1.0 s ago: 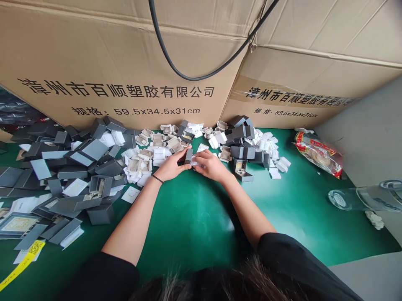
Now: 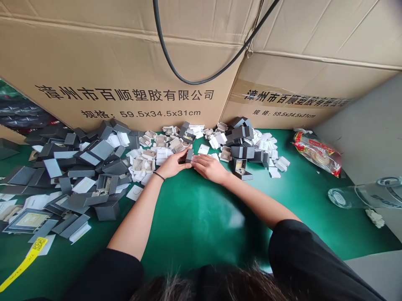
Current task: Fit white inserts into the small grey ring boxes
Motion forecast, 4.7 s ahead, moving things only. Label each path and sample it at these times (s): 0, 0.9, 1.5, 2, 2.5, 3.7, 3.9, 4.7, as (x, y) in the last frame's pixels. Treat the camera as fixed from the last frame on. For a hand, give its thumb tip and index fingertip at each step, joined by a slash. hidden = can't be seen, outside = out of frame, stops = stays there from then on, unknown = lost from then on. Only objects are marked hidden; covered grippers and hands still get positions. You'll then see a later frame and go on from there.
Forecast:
small grey ring box: (189, 156) (197, 159) (199, 157) (198, 160) (199, 159) (203, 158) (204, 157) (199, 160)
left hand: (192, 166)/(191, 146) (199, 165)/(194, 143) (201, 159)/(199, 149) (202, 161)/(198, 153) (201, 160)/(199, 154) (202, 161)/(200, 152) (202, 161)/(201, 153) (198, 159)/(200, 154)
right hand: (195, 168)/(191, 166) (209, 153)/(205, 155) (205, 157)/(203, 154) stops

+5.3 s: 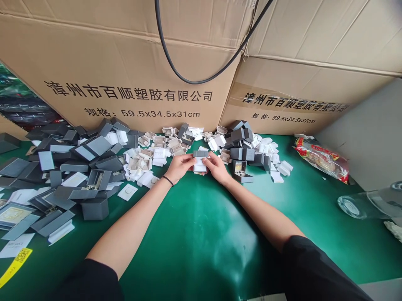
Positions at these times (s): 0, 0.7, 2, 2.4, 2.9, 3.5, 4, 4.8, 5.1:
small grey ring box: (200, 160) (200, 160) (203, 160) (206, 159) (208, 161) (209, 171) (203, 160) (248, 158) (260, 157)
left hand: (199, 160)/(200, 156) (197, 161)/(195, 157) (196, 163)/(197, 160) (196, 161)/(195, 150) (203, 166)/(207, 156) (201, 173)/(212, 164) (203, 164)/(207, 154) (263, 145)/(275, 140) (235, 172)/(243, 170)
right hand: (203, 159)/(204, 161) (203, 158)/(201, 154) (200, 165)/(200, 163) (204, 163)/(202, 161) (207, 162)/(208, 165) (203, 166)/(205, 169) (204, 165)/(204, 152) (267, 143)/(273, 133) (280, 126)/(267, 127)

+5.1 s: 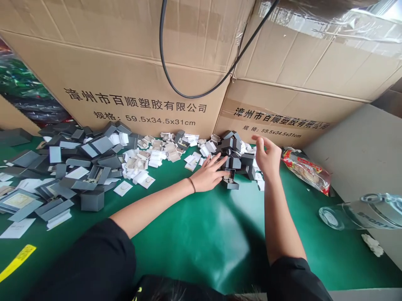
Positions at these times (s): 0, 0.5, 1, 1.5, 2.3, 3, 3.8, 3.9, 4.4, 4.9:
small grey ring box: hidden hidden (100, 181) (120, 173) (173, 162) (171, 170) (164, 174) stops
white box insert: hidden hidden hidden hidden hidden (199, 158) (179, 168) (177, 168) (176, 170) (179, 165)
left hand: (223, 177)/(230, 175) (119, 178)/(122, 169) (90, 184)/(90, 181) (125, 180)/(123, 164) (163, 161)/(165, 157) (164, 166)/(168, 159) (160, 162)/(169, 161) stops
right hand: (261, 139)/(253, 138) (172, 170)/(181, 183) (172, 171)/(178, 183) (170, 175)/(180, 184) (179, 166)/(180, 170) (200, 159)/(199, 157) (185, 168)/(183, 169) (184, 172)/(180, 172) (180, 169)/(176, 169) (182, 165)/(180, 165)

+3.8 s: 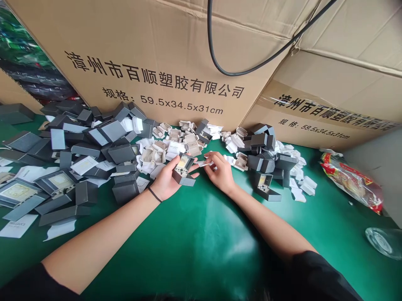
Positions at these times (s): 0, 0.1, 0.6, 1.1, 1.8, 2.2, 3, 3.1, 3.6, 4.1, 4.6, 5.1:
small grey ring box: (184, 171) (184, 170) (184, 170) (185, 169) (192, 175) stops
white box insert: (202, 164) (200, 164) (199, 167) (205, 161) (192, 172) (190, 175) stops
left hand: (180, 155)/(190, 154) (179, 155)/(189, 153) (180, 156)/(189, 155) (180, 155)/(190, 153) (190, 162)/(197, 156) (192, 163)/(198, 158) (191, 162)/(197, 156) (191, 162)/(197, 156) (191, 162)/(197, 157) (186, 160)/(194, 156) stops
right hand: (209, 165)/(207, 166) (207, 169)/(203, 170) (203, 166)/(199, 165) (208, 161)/(205, 161) (195, 173)/(193, 172) (194, 176)/(190, 176) (196, 176)/(188, 175) (196, 177)/(188, 176) (197, 176)/(189, 176) (207, 173)/(193, 180) (203, 177)/(188, 181) (199, 179)/(186, 179)

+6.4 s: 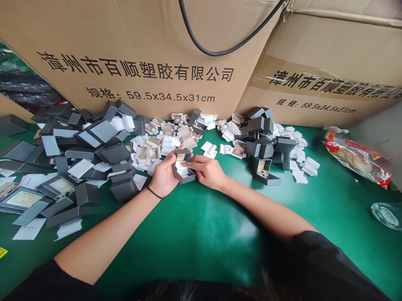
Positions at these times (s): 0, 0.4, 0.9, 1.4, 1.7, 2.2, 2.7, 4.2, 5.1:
right hand: (196, 167)/(182, 165) (189, 166)/(185, 163) (187, 167)/(186, 166) (189, 165)/(194, 170) (188, 167)/(187, 165) (187, 169)/(183, 164) (190, 172)/(189, 175) (186, 174)/(181, 164) (186, 171)/(181, 163)

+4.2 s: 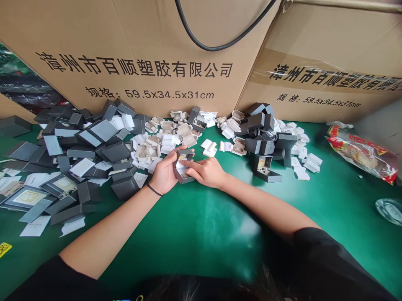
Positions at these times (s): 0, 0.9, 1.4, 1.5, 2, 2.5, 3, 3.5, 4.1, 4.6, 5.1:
small grey ring box: (184, 166) (183, 165) (183, 165) (181, 165) (169, 173) (175, 179) (175, 181) (163, 171) (168, 164) stops
white box insert: (182, 167) (180, 167) (181, 168) (178, 166) (167, 174) (172, 179) (172, 183) (160, 172) (167, 166) stops
white box insert: hidden hidden hidden hidden hidden hidden hidden (146, 132) (178, 128) (166, 157) (164, 158)
left hand: (179, 153)/(186, 145) (176, 151)/(185, 146) (176, 151)/(184, 148) (174, 152)/(181, 148) (163, 160)/(170, 154) (169, 162)/(177, 158) (168, 164)/(178, 159) (155, 156)/(165, 152) (156, 152)/(163, 145) (155, 152)/(162, 145) (155, 153)/(166, 148)
right hand: (185, 172)/(181, 162) (185, 169)/(181, 161) (187, 176)/(182, 161) (196, 163)/(188, 153) (174, 152)/(164, 141) (203, 133)/(193, 133) (180, 116)/(178, 104) (142, 140)/(146, 135) (178, 127)/(181, 126) (168, 153)/(163, 154) (167, 153)/(164, 152)

